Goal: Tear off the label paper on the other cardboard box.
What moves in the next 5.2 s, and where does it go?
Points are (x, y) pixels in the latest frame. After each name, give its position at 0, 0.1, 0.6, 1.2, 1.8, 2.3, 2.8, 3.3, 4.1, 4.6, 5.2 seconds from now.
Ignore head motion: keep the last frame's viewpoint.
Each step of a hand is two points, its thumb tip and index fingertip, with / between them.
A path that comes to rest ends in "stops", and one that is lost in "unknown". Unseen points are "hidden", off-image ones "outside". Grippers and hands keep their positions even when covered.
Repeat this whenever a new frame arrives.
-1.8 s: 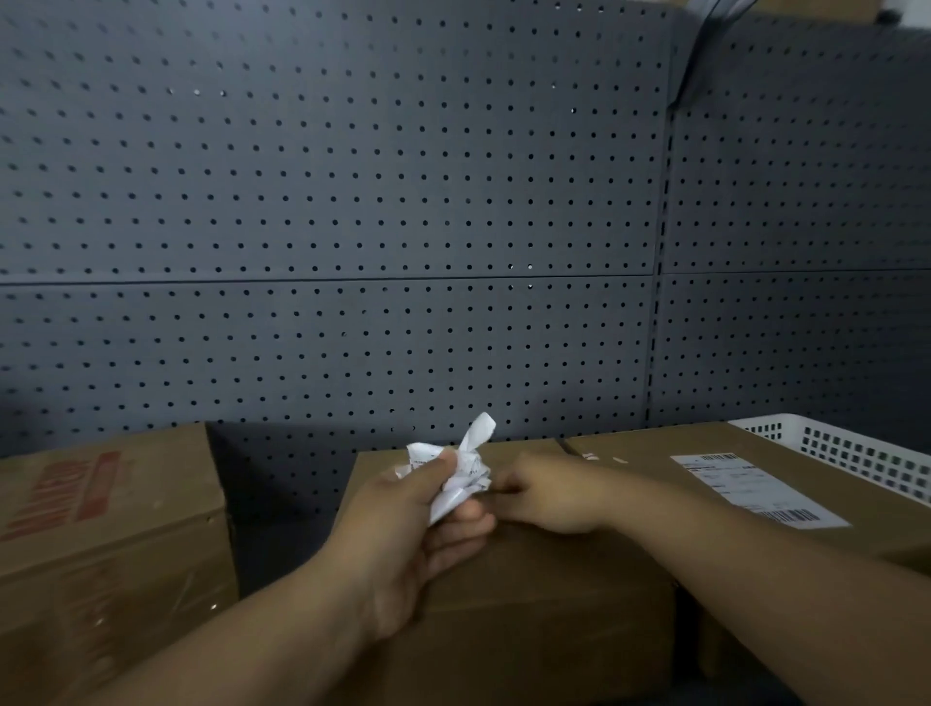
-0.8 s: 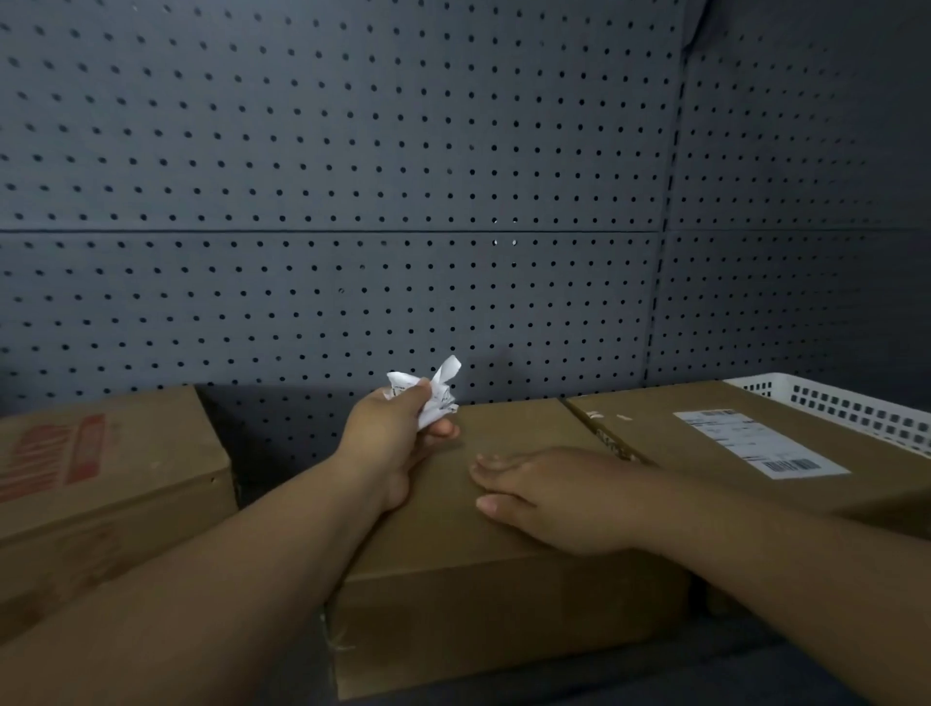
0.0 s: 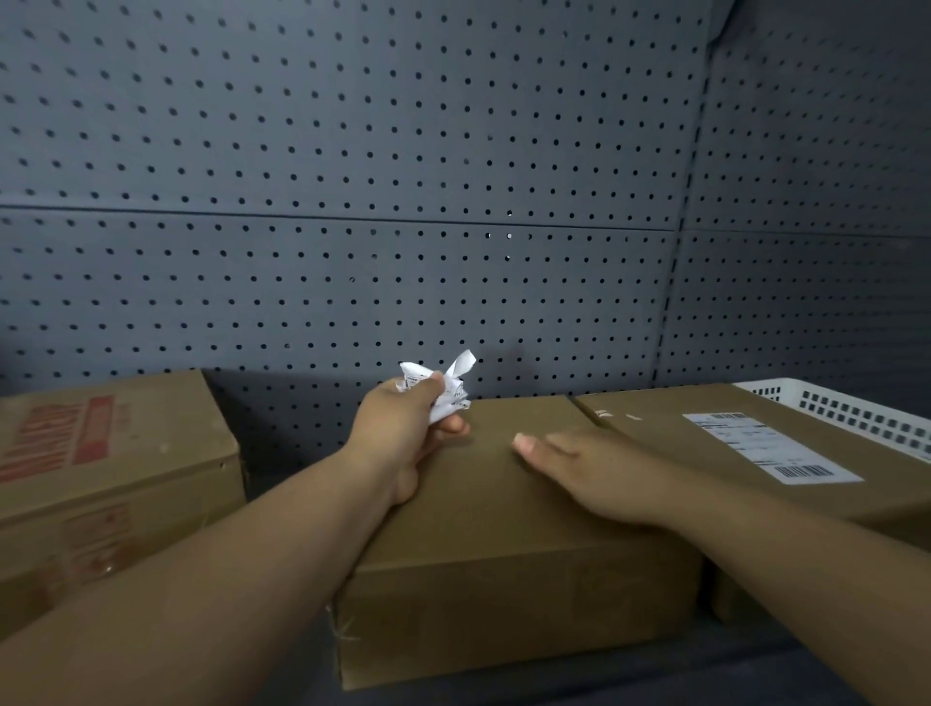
crumpled white label paper: (444, 389) (447, 388) (574, 554) (622, 699) (608, 698) (622, 683) (882, 371) outside (904, 405) (880, 428) outside
left hand: (441, 375)/(453, 387) (442, 373)/(453, 389) (538, 498)/(549, 532) (580, 631)/(583, 676) (564, 610)/(579, 664) (586, 626)/(596, 670) (758, 337)/(769, 371) (901, 309)/outside (857, 312)/(828, 338) (850, 353)/(831, 372) (809, 305)/(798, 359)
right hand: (509, 436)/(508, 451) (508, 449)/(501, 437) (516, 467)/(494, 480) (511, 492)/(477, 532) (540, 588)/(487, 587) (562, 476)/(513, 549) (725, 283)/(666, 342) (910, 327)/(897, 354) (860, 395)/(907, 412) (840, 422)/(848, 418) (830, 349)/(850, 387)

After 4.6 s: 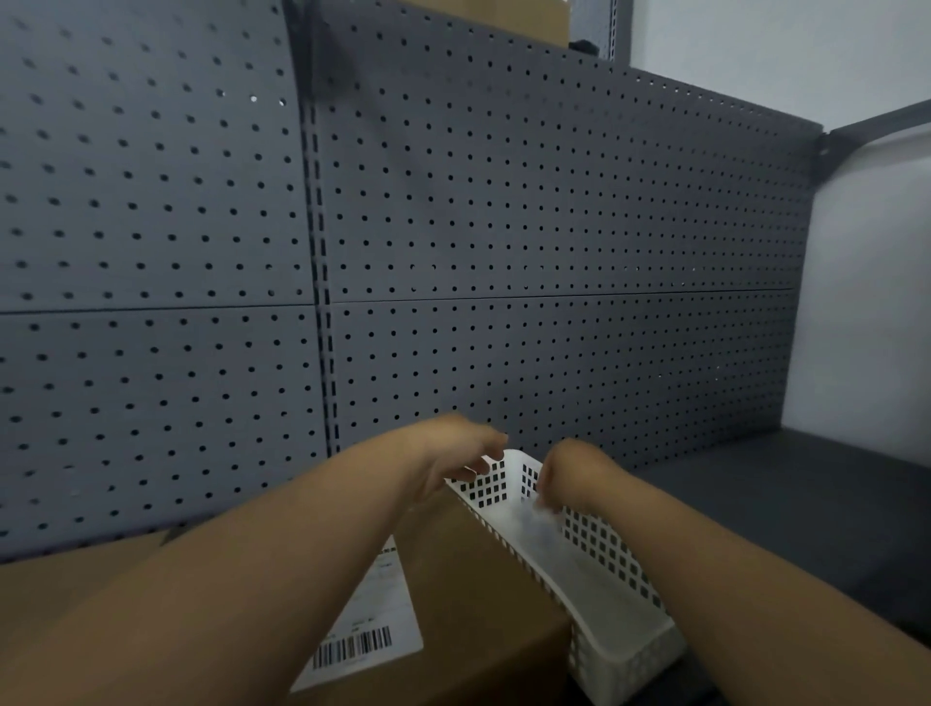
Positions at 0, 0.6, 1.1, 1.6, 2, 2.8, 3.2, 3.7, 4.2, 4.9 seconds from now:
crumpled white label paper: (540, 521) (590, 570) stops
left hand: (504, 436)/(502, 455) (422, 392)/(414, 461) (296, 571)/(296, 521) (285, 565)/(299, 520) (287, 566)/(298, 523) (286, 566)/(283, 528) (285, 564)/(283, 528) (284, 567)/(282, 529) (284, 566)/(282, 529) (284, 565)/(281, 521)
right hand: (536, 505)/(552, 495) (490, 431)/(518, 472) (363, 521)/(390, 543) (372, 533)/(384, 539) (354, 526)/(373, 533) (334, 524)/(313, 551) (306, 530)/(303, 547) (325, 524)/(328, 547) (312, 532)/(323, 552) (373, 530)/(375, 535)

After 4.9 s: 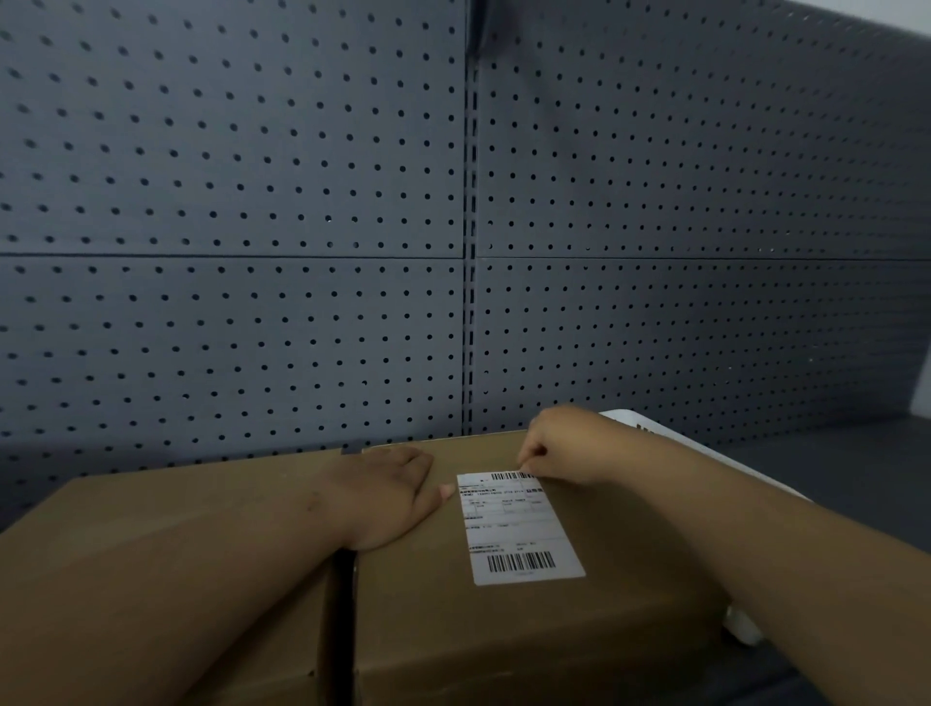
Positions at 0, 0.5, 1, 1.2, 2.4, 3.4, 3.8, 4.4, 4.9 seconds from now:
right hand: (519, 464)/(516, 470) (544, 458)/(549, 463) (522, 441)/(534, 467) (529, 445)/(534, 462) (511, 461)/(517, 475) (497, 456)/(494, 465) (474, 465)/(476, 436) (478, 460)/(480, 473) (506, 474)/(496, 469)

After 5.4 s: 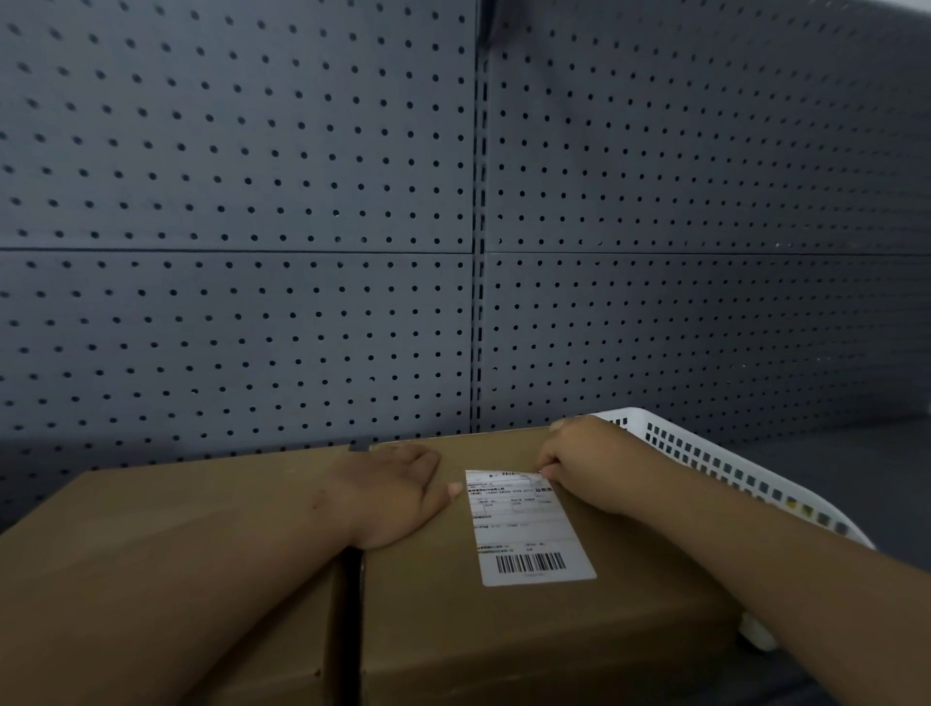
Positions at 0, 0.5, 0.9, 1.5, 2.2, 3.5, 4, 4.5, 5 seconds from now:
white barcode shipping label: (527, 527) (527, 526) (528, 525) (531, 537) (528, 532) (543, 586) (531, 524) (544, 572) (579, 585)
left hand: (460, 482)/(441, 446) (459, 481)/(441, 446) (460, 481)/(442, 447) (464, 484)/(460, 447) (468, 481)/(472, 454) (462, 488)/(465, 457) (468, 489)/(475, 461) (476, 494)/(482, 465) (476, 495)/(480, 464)
right hand: (535, 463)/(539, 482) (547, 465)/(557, 480) (512, 475)/(504, 454) (514, 477)/(510, 483) (510, 496)/(488, 463) (568, 564)/(508, 532) (540, 477)/(519, 480) (558, 540)/(538, 554) (594, 559)/(591, 606)

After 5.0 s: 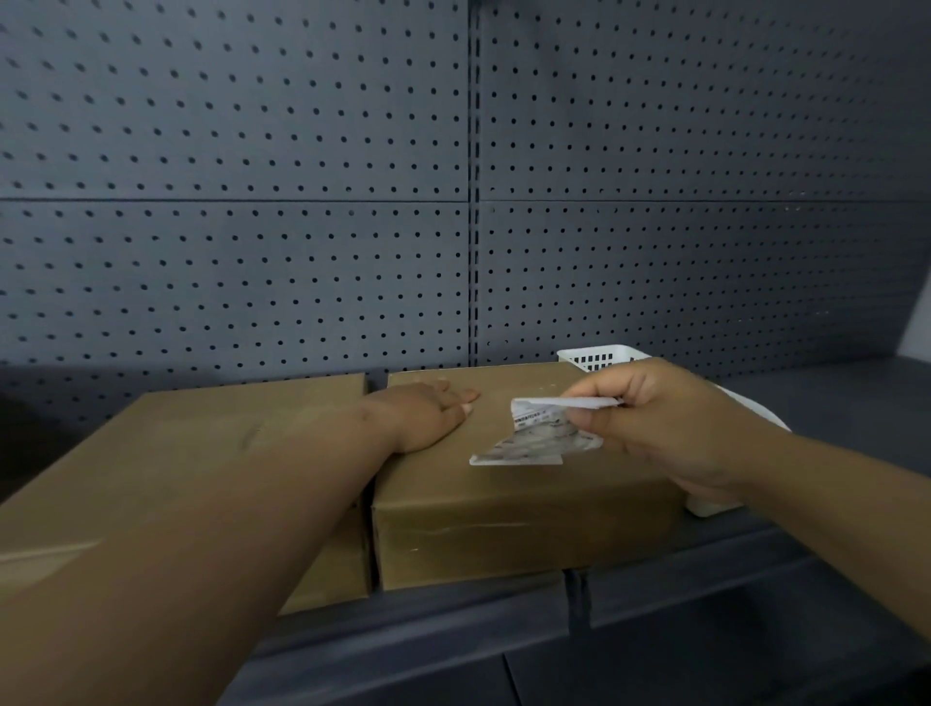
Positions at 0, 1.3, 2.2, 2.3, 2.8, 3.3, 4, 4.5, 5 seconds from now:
white barcode shipping label: (541, 431) (534, 305) (466, 303) (458, 307) (451, 318) (444, 322) (461, 348) (458, 348) (468, 342)
left hand: (472, 402)/(476, 383) (501, 310)/(512, 309) (432, 312)/(438, 312) (425, 318)/(430, 319) (419, 330)/(425, 329) (410, 333)/(417, 332) (432, 358)/(436, 363) (429, 359)/(436, 361) (440, 351)/(447, 346)
right hand: (555, 419)/(548, 442) (572, 322)/(564, 306) (475, 421)/(469, 420) (469, 445)/(460, 439) (461, 451)/(457, 452) (470, 433)/(468, 441) (458, 447)/(456, 447) (460, 445)/(460, 449) (491, 331)/(488, 338)

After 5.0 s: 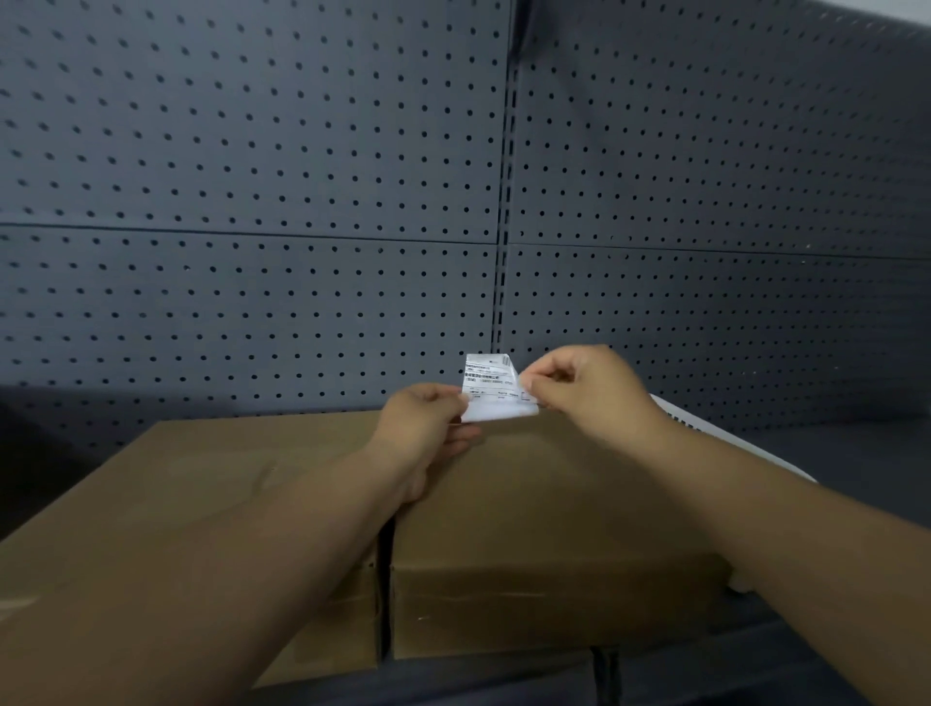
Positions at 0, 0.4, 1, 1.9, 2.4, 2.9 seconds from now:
white barcode shipping label: (495, 389) (495, 367) (526, 357) (494, 371) (535, 368) (674, 406)
left hand: (464, 396)/(472, 391) (478, 389)/(502, 374) (521, 362)/(520, 367) (479, 373)/(463, 364) (534, 376)/(527, 367) (588, 376)/(580, 373)
right hand: (519, 379)/(516, 387) (508, 372)/(506, 372) (532, 371)/(545, 356) (575, 422)/(587, 434) (533, 361)/(541, 363) (674, 392)/(693, 406)

